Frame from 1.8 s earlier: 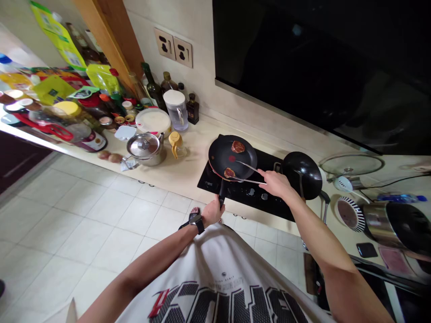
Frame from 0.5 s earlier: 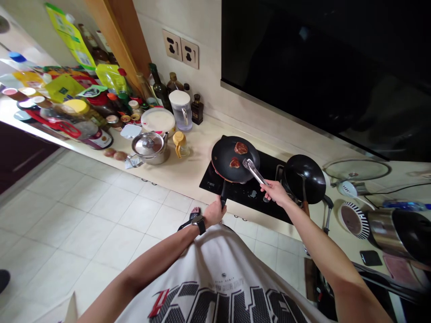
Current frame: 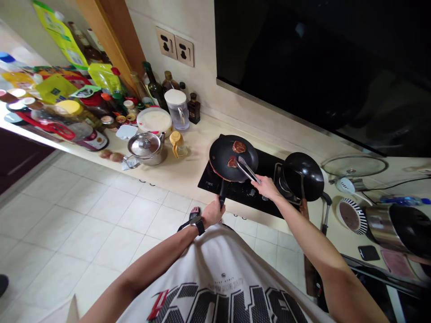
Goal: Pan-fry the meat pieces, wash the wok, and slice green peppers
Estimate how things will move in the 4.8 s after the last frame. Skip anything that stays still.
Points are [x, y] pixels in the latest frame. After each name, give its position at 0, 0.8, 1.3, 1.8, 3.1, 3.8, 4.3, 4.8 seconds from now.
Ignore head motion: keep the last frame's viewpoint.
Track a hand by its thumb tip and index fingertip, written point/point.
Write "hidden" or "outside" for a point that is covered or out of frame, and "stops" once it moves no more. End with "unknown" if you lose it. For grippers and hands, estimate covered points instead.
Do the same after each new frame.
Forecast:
metal tongs: [249, 170] [251, 172] [244, 173] [249, 180] [276, 187] [279, 189] [275, 184] [279, 183]
seared meat piece, triangular: [232, 162] [232, 162] [231, 161] [235, 161] [276, 150] [282, 149] [271, 144] [278, 144]
left hand: [223, 205]/[220, 198] [223, 205]/[220, 198] [223, 205]/[220, 198] [222, 205]/[220, 197] [210, 216]/[209, 214] [210, 217]/[208, 215] [209, 214]/[207, 214] [212, 218]/[209, 217]
right hand: [252, 182]/[251, 179] [259, 184]/[261, 173] [257, 185]/[252, 175] [257, 192]/[255, 192] [282, 216]/[271, 204] [286, 218]/[272, 206] [282, 214]/[270, 200] [282, 207]/[274, 197]

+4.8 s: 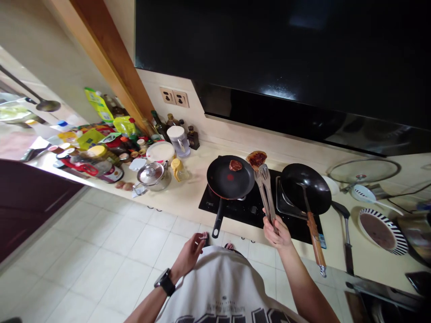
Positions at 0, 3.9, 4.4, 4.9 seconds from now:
metal tongs: [266, 196] hidden [232, 231] [254, 204]
seared meat piece, triangular: [257, 159] hidden [215, 198] [239, 188]
left hand: [205, 238]/[205, 239] outside outside/[170, 318] [198, 306]/[200, 291]

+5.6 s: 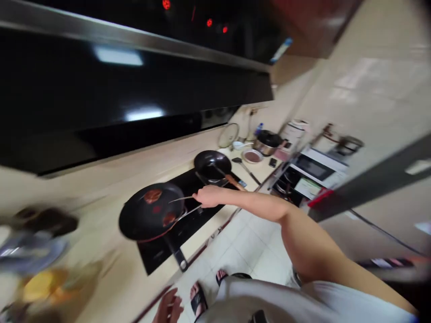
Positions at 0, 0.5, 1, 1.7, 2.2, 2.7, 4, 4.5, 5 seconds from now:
metal tongs: [185, 205] [296, 218] [346, 171] [378, 141] [371, 140] [387, 140] [357, 137] [330, 146] [289, 161]
divided steel tray: hidden hidden hidden hidden hidden hidden [334, 137] [331, 154] [312, 201]
right hand: [204, 205]/[201, 202] [301, 231]/[292, 230] unknown

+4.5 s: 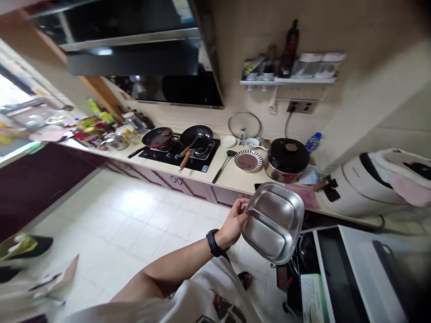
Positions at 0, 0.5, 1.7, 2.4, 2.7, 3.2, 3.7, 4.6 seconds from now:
metal tongs: [350, 241] [208, 166] [154, 141] [156, 139] [149, 134] [141, 136] [149, 137] [136, 136]
seared meat piece, triangular: hidden hidden [145, 142] [146, 135] [136, 128] [118, 137] [107, 144] [111, 137]
divided steel tray: [273, 222] [154, 197] [110, 154] [114, 149] [124, 144] [124, 145] [113, 153] [118, 145]
left hand: [252, 218]/[250, 204] [137, 202]/[138, 195] [100, 157]/[101, 157] [105, 151]/[106, 151] [116, 147]/[116, 145] [115, 147]/[116, 145] [103, 156]/[103, 156] [109, 148]/[109, 147]

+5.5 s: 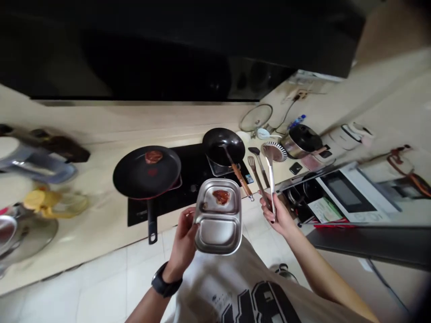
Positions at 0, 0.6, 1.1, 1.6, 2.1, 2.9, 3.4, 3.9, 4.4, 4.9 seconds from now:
metal tongs: [265, 182] [305, 183] [297, 173] [295, 165] [209, 162] [159, 160] [153, 163] [172, 161] [168, 165] [170, 160]
seared meat piece, triangular: [220, 196] [284, 175] [282, 169] [284, 169] hidden hidden hidden hidden hidden hidden
seared meat piece, round: [153, 156] [153, 156] [153, 156] [153, 156] [153, 156] [144, 159] [139, 162] [143, 161] [144, 160] [145, 158]
divided steel tray: [218, 215] [284, 182] [284, 176] [280, 173] stops
left hand: [201, 221]/[195, 211] [280, 186]/[276, 182] [286, 181]/[282, 179] [269, 195]/[266, 196] [177, 238]/[170, 238] [160, 224]/[158, 220] stops
right hand: [272, 192]/[259, 194] [303, 192]/[302, 195] [294, 183]/[296, 183] [297, 177]/[292, 171] [226, 167]/[221, 157] [179, 164]/[174, 158] [170, 165]/[164, 159] [175, 166]/[177, 167] [182, 170]/[182, 163] [182, 167]/[184, 160]

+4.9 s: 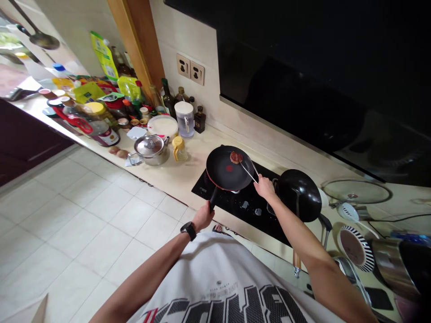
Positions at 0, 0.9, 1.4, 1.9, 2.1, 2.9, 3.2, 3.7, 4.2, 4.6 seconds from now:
metal tongs: [250, 170] [250, 168] [252, 168] [250, 169] [250, 172] [251, 171] [250, 169] [249, 170] [249, 168] [244, 177]
right hand: [255, 183]/[259, 179] [254, 181]/[258, 177] [255, 178]/[258, 177] [253, 181]/[257, 178] [254, 184]/[258, 181] [256, 184]/[259, 179] [255, 181]/[259, 175] [254, 182]/[258, 178] [250, 180]/[253, 179] [246, 190]/[250, 187]

